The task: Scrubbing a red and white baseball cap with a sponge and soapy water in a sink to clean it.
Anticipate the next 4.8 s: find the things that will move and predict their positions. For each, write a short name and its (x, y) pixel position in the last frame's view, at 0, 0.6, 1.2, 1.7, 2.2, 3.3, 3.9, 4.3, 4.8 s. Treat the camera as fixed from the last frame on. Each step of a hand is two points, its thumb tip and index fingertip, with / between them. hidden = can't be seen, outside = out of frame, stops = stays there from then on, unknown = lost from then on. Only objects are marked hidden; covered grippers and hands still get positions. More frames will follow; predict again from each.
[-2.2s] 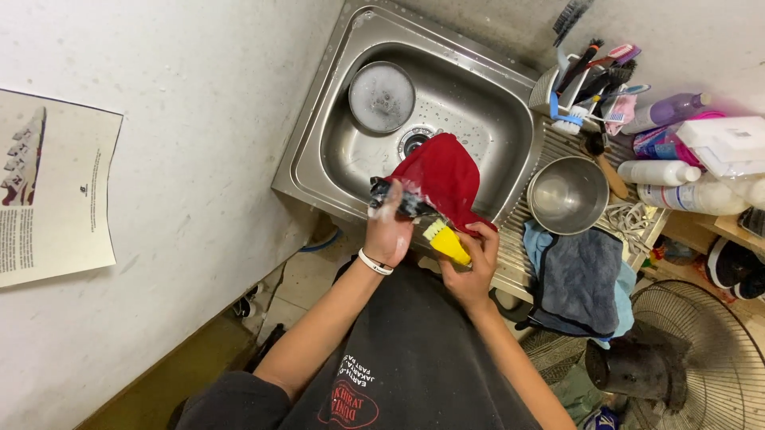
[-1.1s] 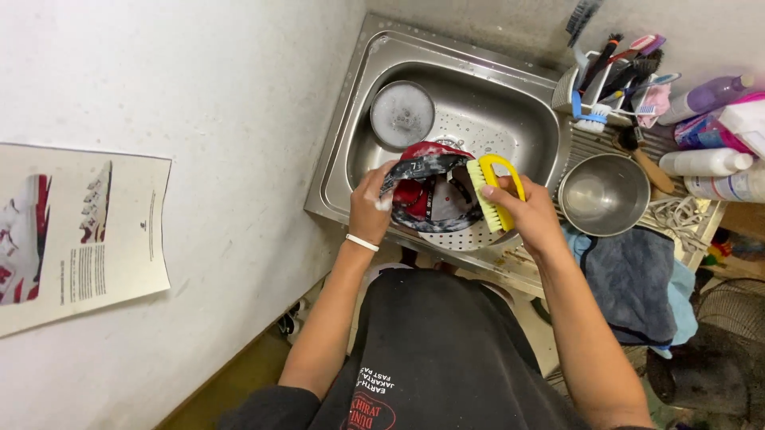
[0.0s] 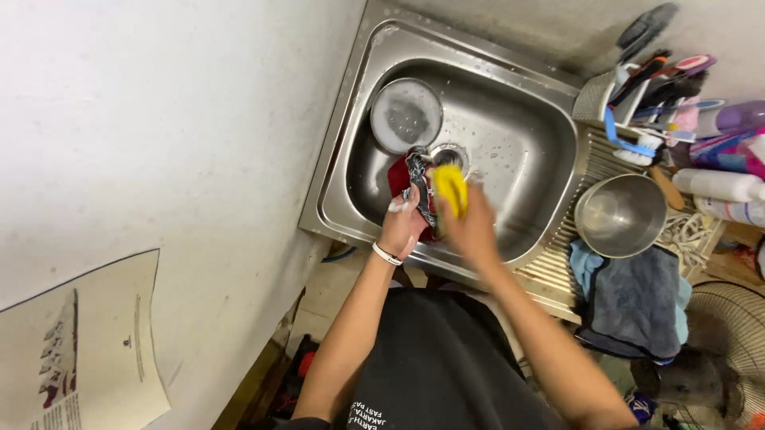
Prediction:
red baseball cap with polka-dot brim: (414, 189) (448, 188) (450, 207) (455, 195) (453, 202) (450, 212) (449, 224) (426, 211) (425, 207)
yellow scrub brush: (448, 189) (479, 202) (487, 208) (462, 241) (485, 227) (486, 249) (473, 230) (462, 145) (413, 116)
left hand: (409, 187)/(411, 192) (458, 198)/(466, 203) (446, 206)/(447, 206) (446, 203)/(448, 195) (446, 216)/(449, 208) (448, 208)/(436, 207) (433, 245)/(434, 225) (399, 228)/(385, 193) (389, 201)/(388, 191)
right hand: (442, 201)/(462, 186) (475, 196)/(485, 198) (486, 200)/(484, 212) (468, 254)/(444, 247) (469, 243)/(476, 217) (469, 256)/(484, 235) (456, 235)/(476, 219) (453, 152)/(471, 137) (412, 127)/(425, 112)

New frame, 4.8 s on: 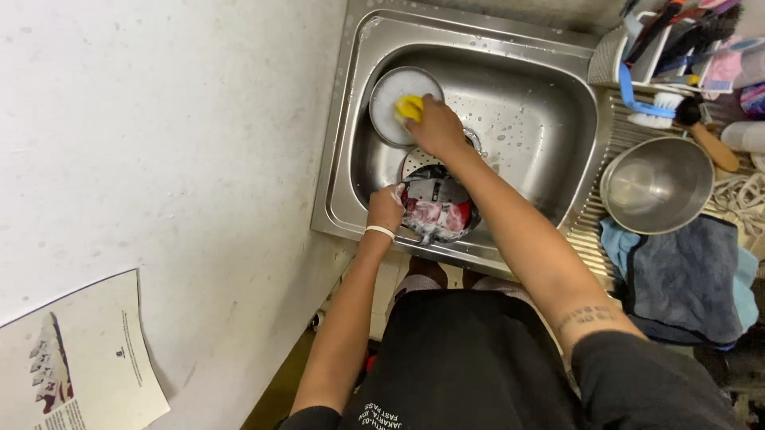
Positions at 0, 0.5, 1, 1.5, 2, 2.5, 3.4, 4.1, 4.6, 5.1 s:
red baseball cap with polka-dot brim: (436, 201) (482, 170) (474, 169) (459, 191) (459, 185) (478, 188) (481, 206) (537, 153) (498, 116) (531, 130)
yellow scrub brush: (409, 109) (496, 215) (517, 188) (484, 209) (467, 231) (489, 225) (415, 109) (513, 207) (500, 156) (534, 176)
left hand: (399, 197)/(398, 187) (475, 219)/(469, 191) (476, 204)/(480, 195) (457, 205)/(455, 197) (453, 213)/(456, 207) (459, 223)/(458, 217) (459, 204)/(414, 170) (510, 164)/(494, 142) (455, 156)/(454, 147) (466, 151)/(487, 142)
right hand: (408, 120)/(423, 103) (495, 214)/(503, 218) (509, 199)/(517, 204) (482, 197)/(487, 206) (477, 221)/(489, 220) (479, 233)/(495, 230) (424, 123)/(427, 106) (511, 204)/(524, 198) (495, 163)/(513, 153) (523, 183)/(540, 174)

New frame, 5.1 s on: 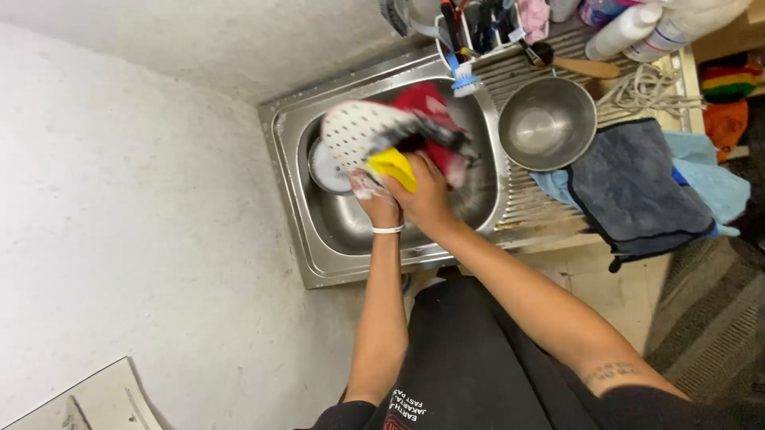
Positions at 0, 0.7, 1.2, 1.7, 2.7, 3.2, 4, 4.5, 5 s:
red baseball cap with polka-dot brim: (397, 135) (407, 138) (376, 143) (412, 142) (398, 160) (369, 181) (379, 177) (379, 197) (414, 198)
yellow scrub brush: (393, 170) (429, 176) (401, 208) (407, 169) (396, 223) (405, 216) (420, 204) (424, 226) (437, 164)
left hand: (356, 174)/(371, 160) (400, 195)/(359, 168) (366, 180)/(358, 171) (378, 204)/(360, 191) (372, 233)/(363, 211) (382, 239)/(387, 236) (393, 231)/(373, 214) (365, 230)/(353, 219) (383, 223)/(381, 212)
right hand: (385, 179)/(400, 166) (432, 161)/(412, 154) (409, 205)/(402, 182) (385, 166)/(386, 131) (373, 201)/(366, 187) (359, 248)/(364, 240) (412, 211)/(427, 202) (419, 239)/(436, 220) (419, 166)/(431, 168)

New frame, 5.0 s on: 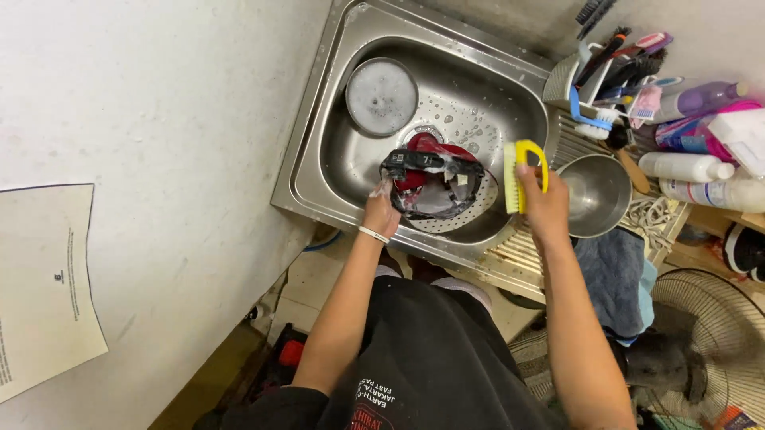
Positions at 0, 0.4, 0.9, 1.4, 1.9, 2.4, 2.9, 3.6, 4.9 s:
red baseball cap with polka-dot brim: (436, 182) (414, 175) (424, 142) (450, 145) (426, 167) (438, 173) (419, 175) (407, 168) (435, 192)
yellow scrub brush: (525, 176) (375, 97) (428, 184) (445, 179) (436, 205) (430, 189) (408, 199) (378, 99) (404, 217)
left hand: (393, 186)/(395, 174) (380, 178)/(386, 174) (416, 178)/(414, 165) (423, 182)/(425, 175) (398, 175)/(401, 175) (409, 186)/(411, 185) (383, 176)/(373, 174) (382, 155)/(400, 155) (417, 187)/(417, 178)
right hand: (511, 166)/(511, 174) (382, 103)/(386, 92) (424, 183)/(436, 184) (436, 182)/(443, 191) (425, 199)/(435, 203) (431, 178)/(429, 188) (410, 193)/(410, 200) (395, 97)/(386, 94) (428, 183)/(423, 197)

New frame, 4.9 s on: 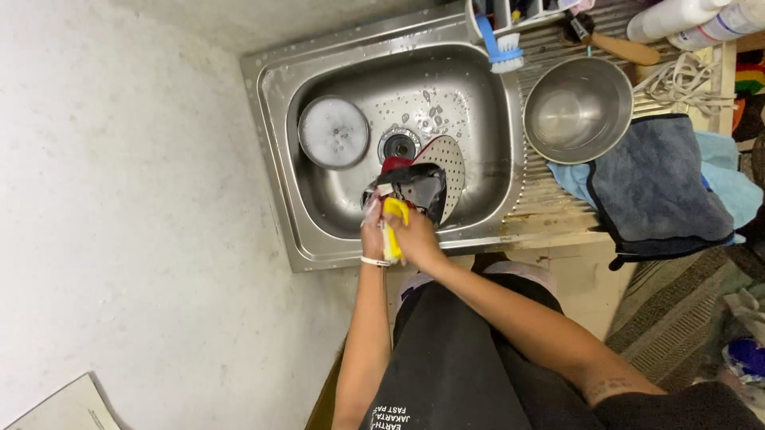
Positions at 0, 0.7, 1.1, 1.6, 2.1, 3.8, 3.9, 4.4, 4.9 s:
red baseball cap with polka-dot brim: (415, 188) (422, 169) (415, 166) (421, 167) (428, 166) (424, 166) (418, 166) (418, 163) (401, 176)
yellow scrub brush: (393, 227) (393, 208) (418, 182) (420, 202) (396, 191) (386, 189) (399, 172) (387, 196) (393, 192)
left hand: (393, 193)/(391, 182) (368, 192)/(379, 182) (380, 182)/(395, 170) (396, 167)/(376, 153) (386, 176)/(392, 181) (380, 197)/(389, 189) (382, 204)/(390, 188) (395, 181)/(389, 180) (374, 202)/(375, 191)
right hand: (398, 186)/(404, 198) (392, 183)/(405, 193) (401, 174)/(414, 184) (404, 191)/(418, 200) (402, 167)/(408, 178) (382, 210)/(397, 203) (389, 190)/(401, 188) (377, 218)/(390, 211) (386, 210)/(396, 206)

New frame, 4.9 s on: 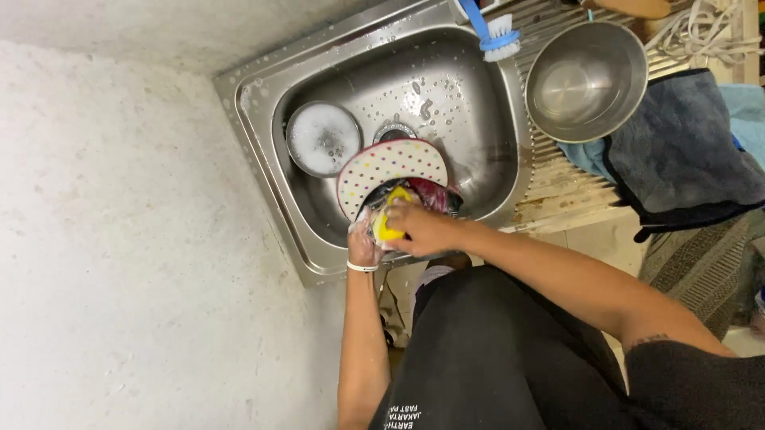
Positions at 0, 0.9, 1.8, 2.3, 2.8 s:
red baseball cap with polka-dot brim: (398, 191) (397, 197) (386, 189) (386, 198) (401, 165)
yellow scrub brush: (392, 215) (397, 222) (424, 190) (411, 181) (399, 172)
left hand: (375, 223)/(375, 211) (389, 233)/(378, 215) (359, 199)/(364, 198) (348, 204)/(365, 188) (351, 202)/(358, 174)
right hand: (388, 236)/(397, 229) (394, 229)/(400, 225) (423, 217)/(430, 189) (317, 151)/(311, 129) (388, 178)/(397, 163)

